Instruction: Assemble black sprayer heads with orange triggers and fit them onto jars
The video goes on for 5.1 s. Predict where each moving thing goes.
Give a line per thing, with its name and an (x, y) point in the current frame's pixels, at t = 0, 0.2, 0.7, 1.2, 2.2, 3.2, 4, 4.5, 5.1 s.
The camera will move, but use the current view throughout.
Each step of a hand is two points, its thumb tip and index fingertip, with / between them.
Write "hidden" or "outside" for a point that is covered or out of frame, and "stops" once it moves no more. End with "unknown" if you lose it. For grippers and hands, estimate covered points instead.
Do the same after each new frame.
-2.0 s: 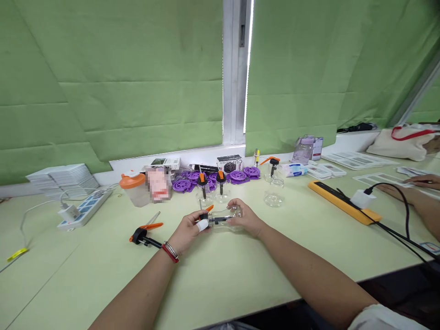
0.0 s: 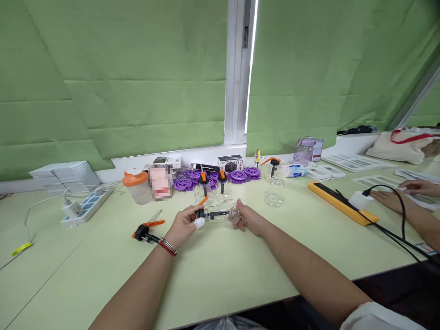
right hand: (237, 199)/(228, 214) (235, 205)/(228, 198) (234, 206)/(227, 205) (233, 209)/(227, 205) (235, 202)/(228, 212) (233, 207)/(227, 202) (233, 204)/(226, 207) (232, 203)/(226, 208) (231, 208)/(229, 209)

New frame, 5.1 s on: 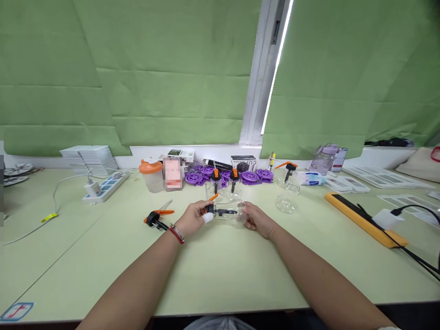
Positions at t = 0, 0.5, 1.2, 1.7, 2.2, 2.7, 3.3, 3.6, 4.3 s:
black sprayer head with orange trigger: (210, 209) (211, 208) (258, 180) (252, 174) stops
clear jar: (232, 214) (231, 210) (255, 193) (250, 187) stops
black sprayer head with orange trigger: (154, 220) (154, 220) (162, 222) (195, 223) (190, 219) (197, 214) (198, 201) (204, 204) (211, 208)
clear jar: (287, 201) (287, 201) (287, 201) (287, 201) (287, 201) (290, 193) (244, 206) (235, 210) (231, 214)
left hand: (216, 216)/(217, 204) (214, 214)/(217, 203) (169, 207)/(163, 206) (196, 207)/(191, 210) (190, 227)/(194, 207) (201, 223)/(204, 214) (203, 209)/(201, 197) (211, 213)/(207, 199) (217, 217)/(216, 204)
right hand: (241, 207)/(238, 208) (240, 208)/(238, 195) (248, 194)/(259, 188) (245, 191)/(257, 181) (274, 191)/(305, 185) (277, 193)/(298, 187) (253, 213)/(246, 196) (241, 221)/(235, 202) (237, 224)/(231, 205)

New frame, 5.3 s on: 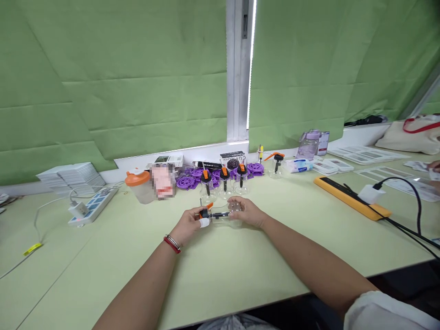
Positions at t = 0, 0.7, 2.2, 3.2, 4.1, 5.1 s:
right hand: (229, 216)/(228, 202) (233, 199)/(227, 205) (232, 201)/(229, 208) (232, 202)/(228, 204) (232, 204)/(228, 201) (232, 199)/(231, 207)

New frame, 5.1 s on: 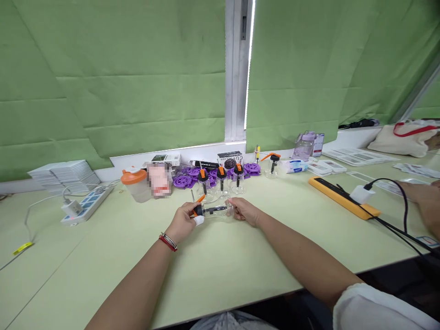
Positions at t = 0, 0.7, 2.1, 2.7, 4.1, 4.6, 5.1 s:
black sprayer head with orange trigger: (199, 210) (207, 203) (207, 204) (185, 183) (219, 202) (192, 216) (192, 218)
clear jar: (221, 209) hidden (210, 224) (188, 199) (221, 222) (201, 246) (200, 253)
left hand: (205, 218)/(205, 204) (208, 214)/(198, 191) (214, 236)/(213, 210) (192, 207)/(184, 193) (216, 233)/(208, 212) (201, 204)/(200, 202) (197, 209)/(201, 209)

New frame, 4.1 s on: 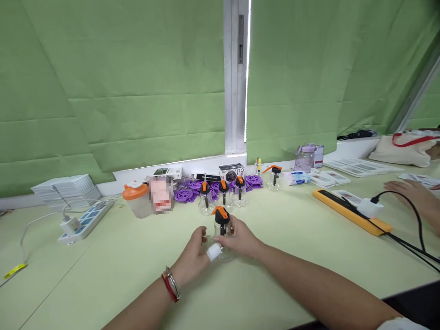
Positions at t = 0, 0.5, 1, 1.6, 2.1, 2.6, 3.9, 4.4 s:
black sprayer head with orange trigger: (222, 217) (194, 234) (194, 235) (193, 235) (193, 234) (182, 229) (190, 231) (190, 232)
clear jar: (224, 240) (204, 268) (202, 275) (201, 272) (200, 273) (197, 259) (212, 227) (214, 224)
left hand: (219, 253)/(211, 229) (203, 221)/(203, 218) (199, 225)/(204, 225) (198, 225)/(203, 227) (197, 225)/(202, 227) (183, 218)/(188, 221) (189, 220)/(189, 230) (187, 218)/(189, 230)
right hand: (215, 241)/(217, 226) (220, 213)/(220, 220) (217, 213)/(221, 219) (218, 217)/(222, 223) (218, 218)/(222, 225) (223, 226)/(221, 228) (220, 243)/(215, 206) (223, 225)/(217, 208)

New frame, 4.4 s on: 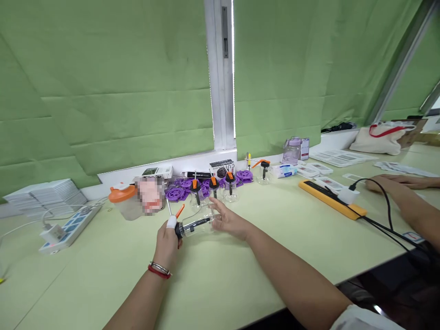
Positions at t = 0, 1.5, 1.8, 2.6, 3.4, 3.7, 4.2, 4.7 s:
black sprayer head with orange trigger: (180, 230) (174, 229) (177, 230) (187, 234) (196, 233) stops
clear jar: (203, 221) (239, 201) (249, 203) stops
left hand: (177, 217)/(179, 229) (172, 216)/(171, 226) (176, 218)/(175, 227) (185, 218)/(186, 229) (203, 230)/(197, 224) (203, 230)/(199, 229) (204, 231)/(198, 233) (200, 235)/(197, 233)
right hand: (212, 221)/(207, 205) (239, 216)/(243, 195) (245, 215)/(253, 200) (213, 234)/(202, 227) (211, 231)/(210, 226) stops

